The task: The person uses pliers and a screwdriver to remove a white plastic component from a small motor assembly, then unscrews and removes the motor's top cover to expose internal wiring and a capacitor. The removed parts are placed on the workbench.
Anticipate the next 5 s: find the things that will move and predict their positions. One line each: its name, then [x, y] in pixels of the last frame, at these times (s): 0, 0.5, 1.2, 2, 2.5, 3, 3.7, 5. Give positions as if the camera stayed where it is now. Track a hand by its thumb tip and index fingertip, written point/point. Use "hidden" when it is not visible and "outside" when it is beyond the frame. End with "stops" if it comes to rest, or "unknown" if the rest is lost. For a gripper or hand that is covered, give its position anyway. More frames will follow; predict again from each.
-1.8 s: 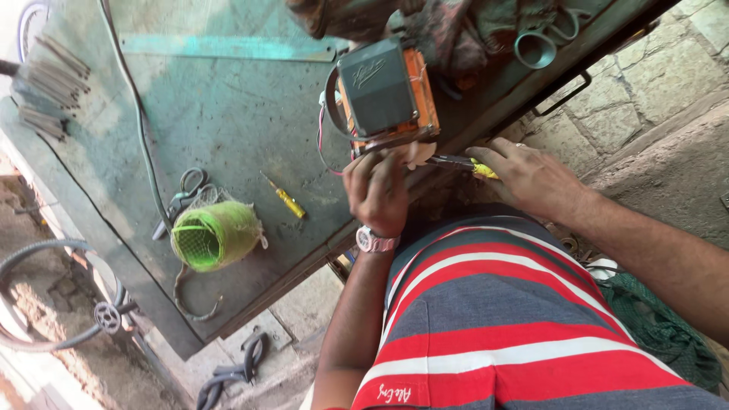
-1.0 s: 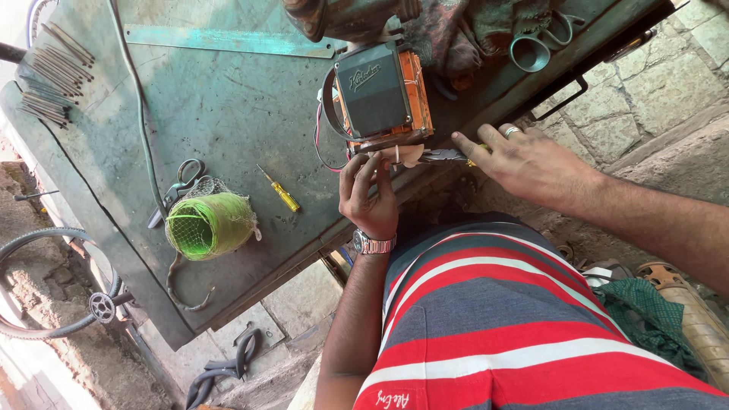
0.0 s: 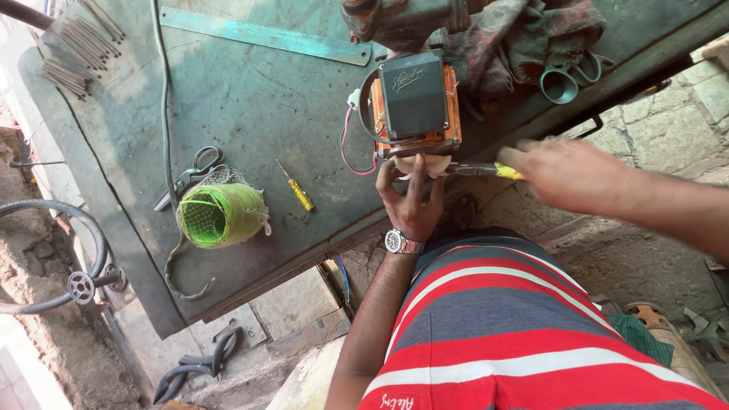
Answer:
pliers with yellow and red handles: [501, 171] [512, 178] [552, 179] [504, 165] [578, 152] [544, 177] [525, 171] [426, 213]
white plastic fan wheel: [423, 165] [425, 170] [426, 172] [426, 168] [430, 171] [418, 173] [424, 164] [321, 197]
thin metal cotter pin: hidden hidden hidden hidden [487, 144] [495, 130] [481, 123] [372, 193]
left hand: [438, 175]/[422, 154] [441, 177]/[425, 157] [441, 181]/[414, 161] [437, 179]/[420, 157] [428, 179]/[428, 162] [408, 190]/[373, 181] [421, 166]/[419, 156] [325, 220]/[306, 173]
right hand: [523, 176]/[504, 149] [522, 197]/[520, 190] [566, 193]/[564, 189] [540, 165]/[499, 138] [570, 169]/[575, 158] [529, 195]/[533, 184] [512, 184]/[517, 176] [421, 229]/[422, 218]

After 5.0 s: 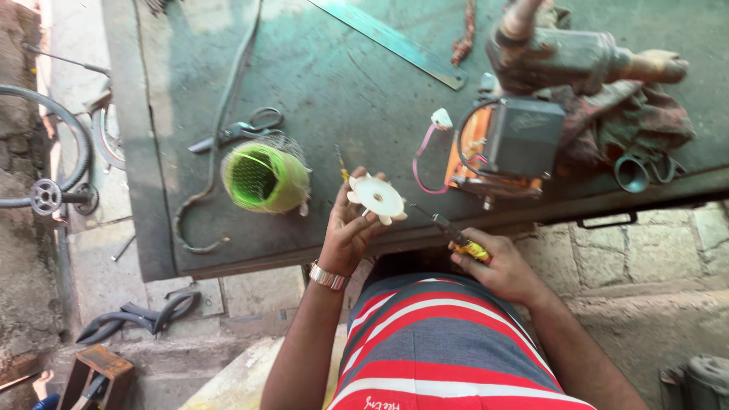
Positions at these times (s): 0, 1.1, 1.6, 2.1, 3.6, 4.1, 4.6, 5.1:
pliers with yellow and red handles: [466, 246] [410, 196] [419, 195] [393, 163] stops
white plastic fan wheel: [377, 197] [361, 163] [365, 187] stops
yellow screwdriver: [344, 172] [344, 172] [344, 172] hidden [641, 168] [620, 179] [595, 163] [600, 164]
thin metal cotter pin: [419, 210] [389, 143] [408, 147] [398, 140] stops
left hand: [372, 220]/[363, 168] [364, 176]/[345, 141] [374, 210]/[339, 154] [339, 221]/[341, 178] [551, 195]/[555, 115] [545, 191]/[555, 119] [549, 188]/[557, 114] [545, 193]/[560, 118]
right hand: [454, 259]/[456, 249] [403, 208]/[401, 206] [413, 210]/[416, 197] [405, 196]/[411, 159] [575, 191]/[616, 164] [569, 205]/[623, 183] [563, 189]/[588, 185] [572, 191]/[548, 206]

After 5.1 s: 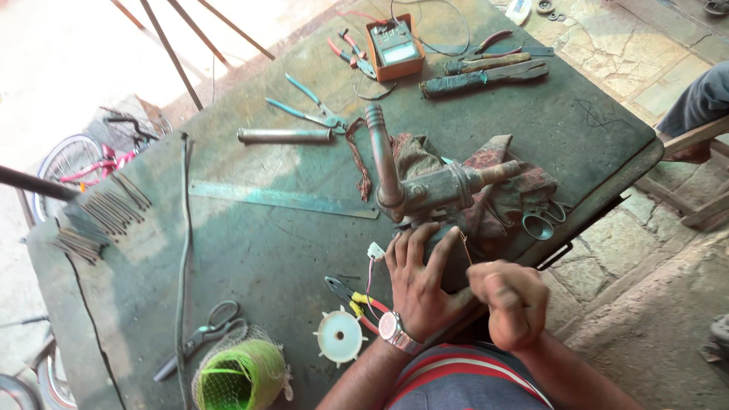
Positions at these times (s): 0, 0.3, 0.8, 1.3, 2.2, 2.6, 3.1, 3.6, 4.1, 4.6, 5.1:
yellow screwdriver: [495, 281] [493, 278] [490, 274] [490, 279] [490, 289] [492, 287] [484, 274] [485, 275] [483, 268] [481, 272] [480, 274]
right hand: [494, 281]/[487, 296] [477, 290]/[477, 300] [508, 257]/[487, 268] [492, 272]/[471, 279] [511, 284]/[490, 288] [517, 270]/[494, 276] [505, 276]/[488, 270] [489, 292]/[496, 262] [490, 268]/[491, 254] [492, 275]/[482, 259] [485, 285]/[482, 267]

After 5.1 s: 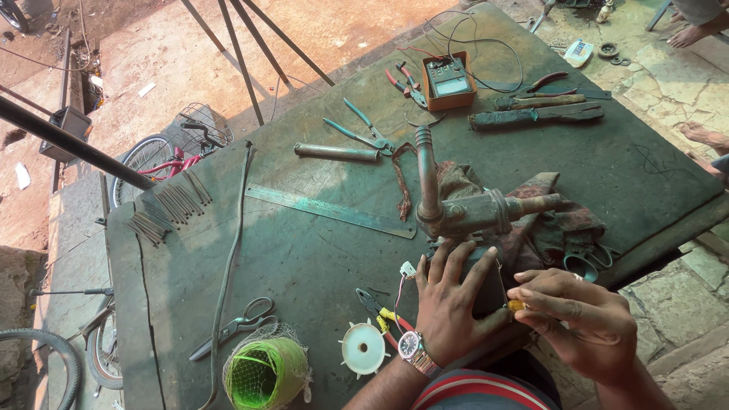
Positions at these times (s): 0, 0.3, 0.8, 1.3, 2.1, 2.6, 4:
yellow screwdriver: [516, 305] [511, 305] [513, 309] [514, 308] [517, 307] [526, 306] [515, 259]
left hand: [511, 312]/[493, 249] [510, 313]/[491, 249] [505, 313]/[489, 250] [508, 314]/[491, 249] [511, 316]/[492, 251] [512, 317]/[493, 251] [498, 316]/[435, 233]
right hand: [520, 317]/[519, 296] [505, 327]/[505, 293] [523, 320]/[513, 299] [522, 319]/[520, 303] [513, 321]/[516, 295] [525, 321]/[527, 292] [501, 266]/[523, 243]

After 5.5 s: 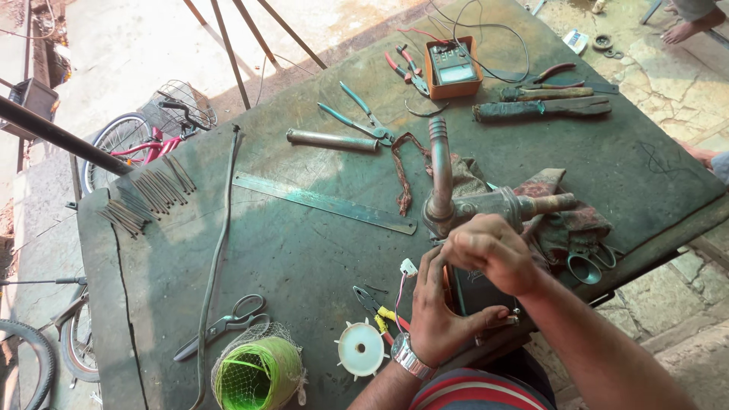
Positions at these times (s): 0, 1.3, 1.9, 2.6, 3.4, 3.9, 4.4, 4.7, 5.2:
right hand: [467, 227]/[482, 253] [451, 252]/[448, 227] [457, 248]/[458, 228] [453, 253]/[465, 235] [464, 253]/[455, 234] [465, 251]/[459, 235] [468, 252]/[469, 233] [456, 268]/[457, 237] [460, 262]/[456, 237]

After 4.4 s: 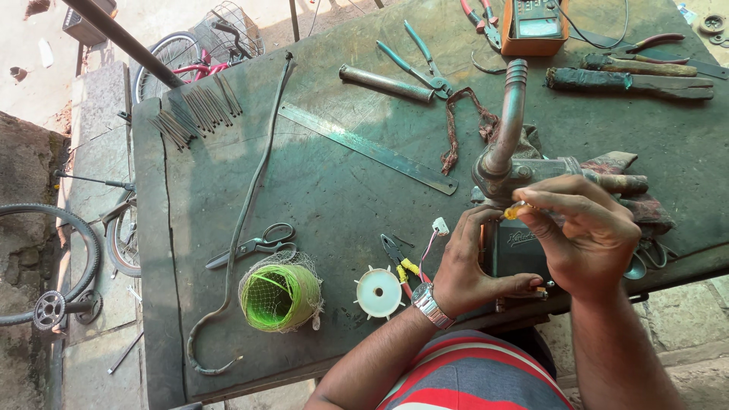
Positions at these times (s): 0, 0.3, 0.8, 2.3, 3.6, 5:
left hand: [536, 285]/[497, 212] [535, 285]/[500, 208] [533, 284]/[498, 209] [534, 283]/[499, 207] [534, 280]/[501, 208] [492, 226]/[498, 215]
right hand: [519, 213]/[525, 193] [503, 226]/[512, 194] [508, 221]/[511, 195] [511, 209]/[518, 192] [503, 218]/[511, 197] [553, 320]/[561, 299]

